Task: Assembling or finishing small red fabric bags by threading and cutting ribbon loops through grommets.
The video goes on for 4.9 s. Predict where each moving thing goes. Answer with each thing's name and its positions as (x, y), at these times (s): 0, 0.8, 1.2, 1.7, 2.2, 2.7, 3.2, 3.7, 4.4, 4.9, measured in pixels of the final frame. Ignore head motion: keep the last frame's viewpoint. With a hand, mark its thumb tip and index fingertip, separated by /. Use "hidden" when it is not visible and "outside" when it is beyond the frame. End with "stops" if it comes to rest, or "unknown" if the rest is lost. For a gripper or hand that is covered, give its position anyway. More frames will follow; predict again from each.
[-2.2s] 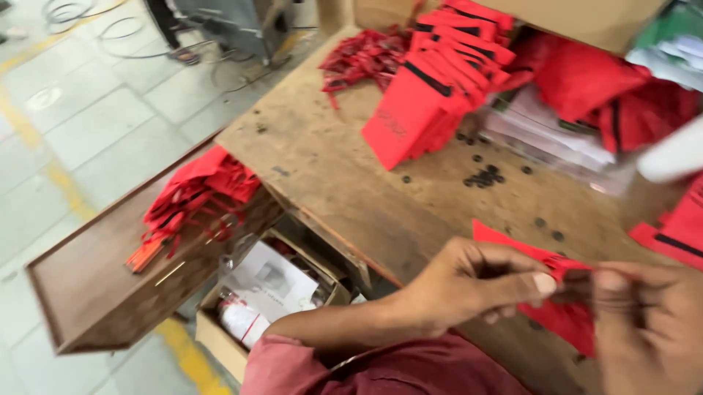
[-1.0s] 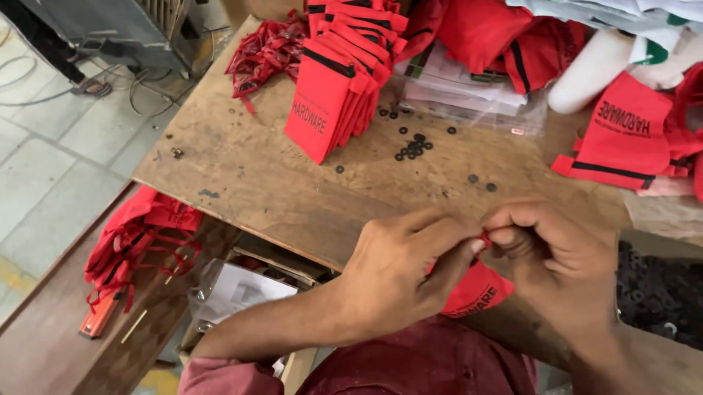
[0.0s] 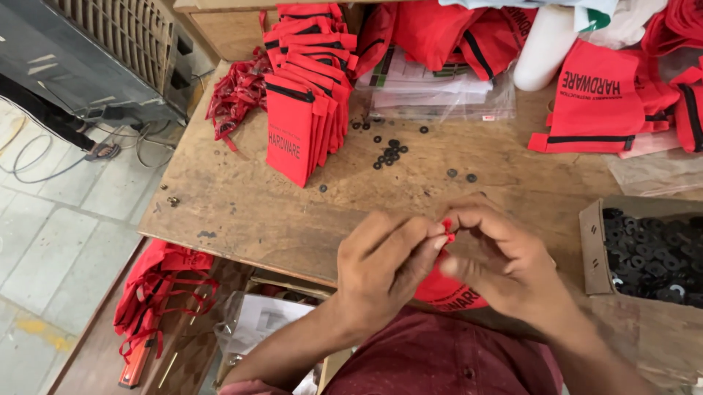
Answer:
red HARDWARE zip pouch: (445, 287) (431, 282) (428, 283) (439, 276) (443, 277) (448, 276) (423, 281) (452, 273) (440, 283) (456, 283)
long red ribbon: (448, 230) (454, 233) (451, 228) (457, 238) (465, 233) (466, 230) (442, 228) (463, 244) (458, 242) (466, 247)
left hand: (441, 241)/(437, 230) (435, 233)/(448, 238) (437, 240)/(449, 237) (438, 238)/(454, 239) (437, 247)/(440, 235) (433, 252)/(434, 233) (419, 233)/(438, 235) (457, 255)/(458, 237) (454, 260)/(455, 248) (448, 275)/(451, 248)
right hand: (449, 256)/(442, 235) (458, 247)/(465, 236) (460, 235)/(463, 228) (483, 245)/(492, 218) (481, 226)/(482, 223) (489, 221)/(485, 219) (479, 239)/(476, 234) (485, 236)/(475, 218) (469, 256)/(472, 238) (472, 254)/(472, 237)

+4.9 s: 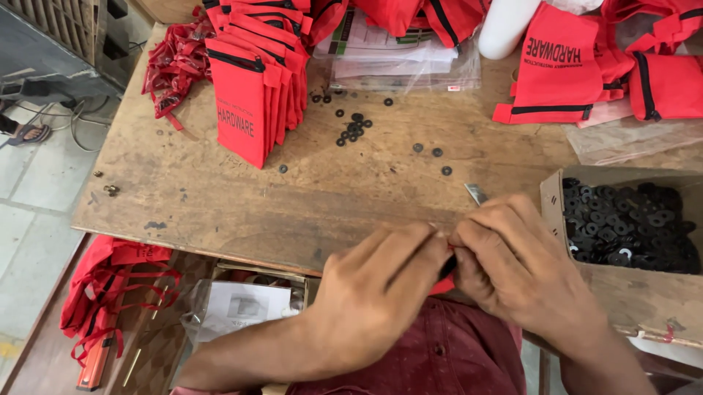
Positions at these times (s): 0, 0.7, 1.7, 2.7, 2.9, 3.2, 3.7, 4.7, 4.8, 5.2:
red HARDWARE zip pouch: (444, 276) (419, 297) (422, 277) (452, 166) (450, 67) (438, 111) stops
long red ribbon: (454, 238) (468, 246) (477, 266) (397, 202) (433, 149) (421, 222) (438, 230) (467, 266) (464, 261) (460, 290)
wooden-handled knife: (477, 195) (477, 195) (477, 195) (477, 195) (477, 195) (477, 195) (467, 197) (458, 301) (470, 299) (496, 271)
left hand: (436, 270)/(439, 242) (446, 257)/(461, 248) (444, 242)/(449, 230) (386, 224)/(390, 223) (389, 235)/(397, 231) (402, 272)/(402, 240) (420, 294)/(429, 268) (455, 326)/(474, 291) (450, 318)/(472, 293) (447, 270)/(456, 261)
right hand: (458, 243)/(459, 226) (479, 251)/(491, 232) (512, 285)/(497, 282) (539, 103)/(506, 100) (544, 58)/(512, 46) (479, 167)/(472, 141) (510, 237)/(516, 231) (478, 323)/(479, 306) (483, 317)/(485, 302) (515, 298)/(521, 289)

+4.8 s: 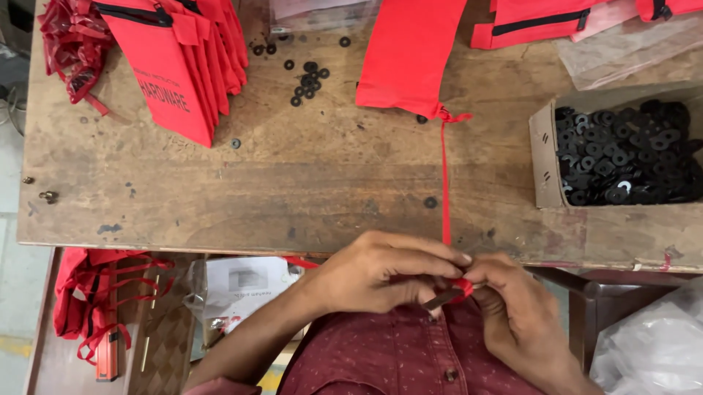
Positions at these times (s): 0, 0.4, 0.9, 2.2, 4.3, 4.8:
red HARDWARE zip pouch: (409, 50) (409, 50) (409, 50) (409, 50) (10, 299) (116, 248)
long red ribbon: (446, 230) (442, 262) (445, 244) (429, 232) hidden hidden
wooden-handled knife: (450, 294) (477, 262) (473, 237) (489, 159) hidden hidden
left hand: (433, 297)/(455, 270) (427, 243)/(437, 234) (438, 251)/(426, 242) (409, 242)/(406, 224) (4, 344)/outside (142, 238)/(135, 248)
right hand: (469, 285)/(470, 271) (502, 263)/(508, 254) (491, 247)/(488, 229) (507, 183)/(524, 150) unknown

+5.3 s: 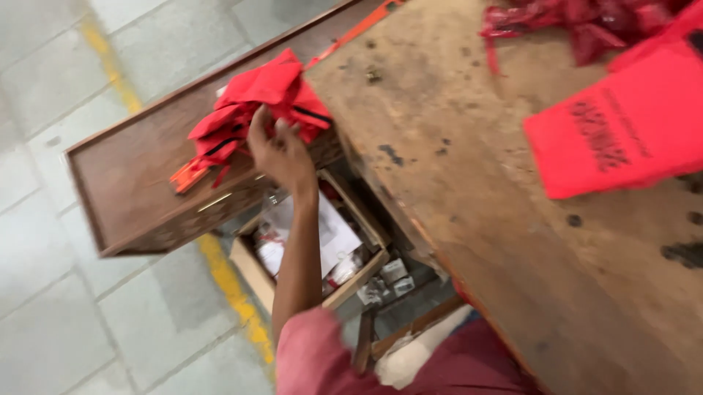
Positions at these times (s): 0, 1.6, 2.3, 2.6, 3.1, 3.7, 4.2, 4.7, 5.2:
left hand: (286, 119)/(272, 106) outside outside outside outside outside outside outside outside

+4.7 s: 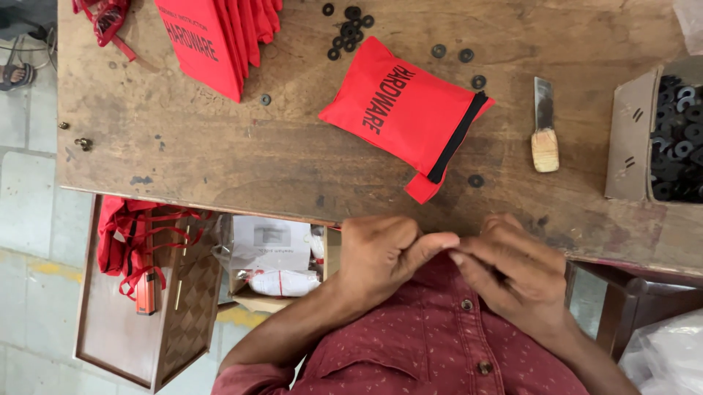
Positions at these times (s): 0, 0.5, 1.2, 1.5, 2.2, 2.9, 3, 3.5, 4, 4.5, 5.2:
red HARDWARE zip pouch: (406, 110) (409, 114) (407, 112) (406, 112) (405, 112) (400, 113) (396, 114) (398, 111) (399, 119) (387, 111) (433, 155)
long red ribbon: (453, 248) (471, 211) (463, 211) (455, 204) (445, 205) (433, 194) (431, 192) (422, 184) (431, 228) (410, 189) (396, 82)
left hand: (446, 234)/(400, 251) (421, 205)/(430, 176) (426, 205)/(429, 180) (425, 202)/(428, 179) (422, 205)/(424, 180) (388, 200)/(395, 196) (389, 203)/(400, 196) (421, 218)/(420, 188) (430, 205)/(442, 209) (411, 208)/(420, 210) (359, 104)/(392, 77)
right hand: (451, 258)/(458, 242) (489, 222)/(484, 215) (481, 222)/(480, 213) (464, 213)/(470, 204) (437, 213)/(442, 171) (424, 215)/(415, 176) (425, 213)/(412, 185) (415, 195)/(417, 176) (432, 180)/(428, 164) (425, 174)/(422, 157) (450, 128)/(422, 116)

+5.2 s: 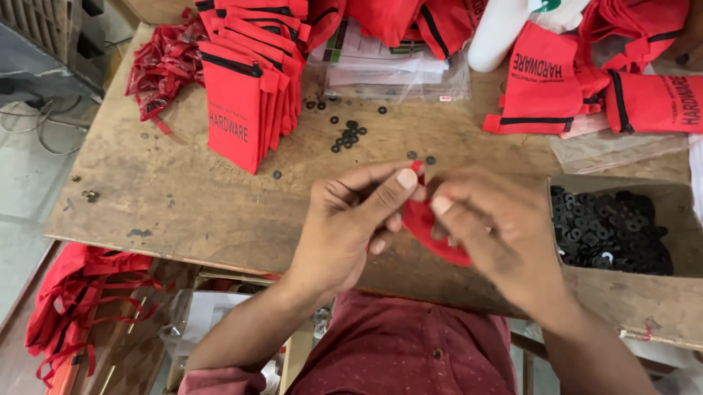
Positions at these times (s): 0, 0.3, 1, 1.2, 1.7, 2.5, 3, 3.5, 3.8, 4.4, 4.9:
red HARDWARE zip pouch: (431, 228) (407, 262) (418, 269) (415, 257) (419, 267) (417, 251) (429, 252) (414, 282) (441, 259) (438, 256) (424, 253)
long red ribbon: (417, 170) (428, 201) (435, 202) (438, 210) (446, 214) (463, 212) (467, 213) (458, 226) (456, 237) (446, 226) (445, 214)
left hand: (398, 178)/(415, 168) (414, 207)/(434, 195) (421, 222)/(432, 195) (429, 222)/(441, 196) (428, 214)/(446, 219) (415, 223)/(419, 231) (410, 243)/(426, 226) (431, 233)/(451, 231) (456, 259)/(458, 245) (432, 229)/(434, 211) (431, 231)/(437, 197)
right hand: (449, 199)/(431, 192) (430, 213)/(432, 188) (448, 195)/(433, 186) (445, 192)/(435, 193) (441, 219)/(452, 195) (482, 199)/(488, 196) (487, 199)/(489, 196) (467, 263)/(454, 245) (470, 230)/(465, 219) (458, 244)/(465, 206) (448, 237)/(449, 221)

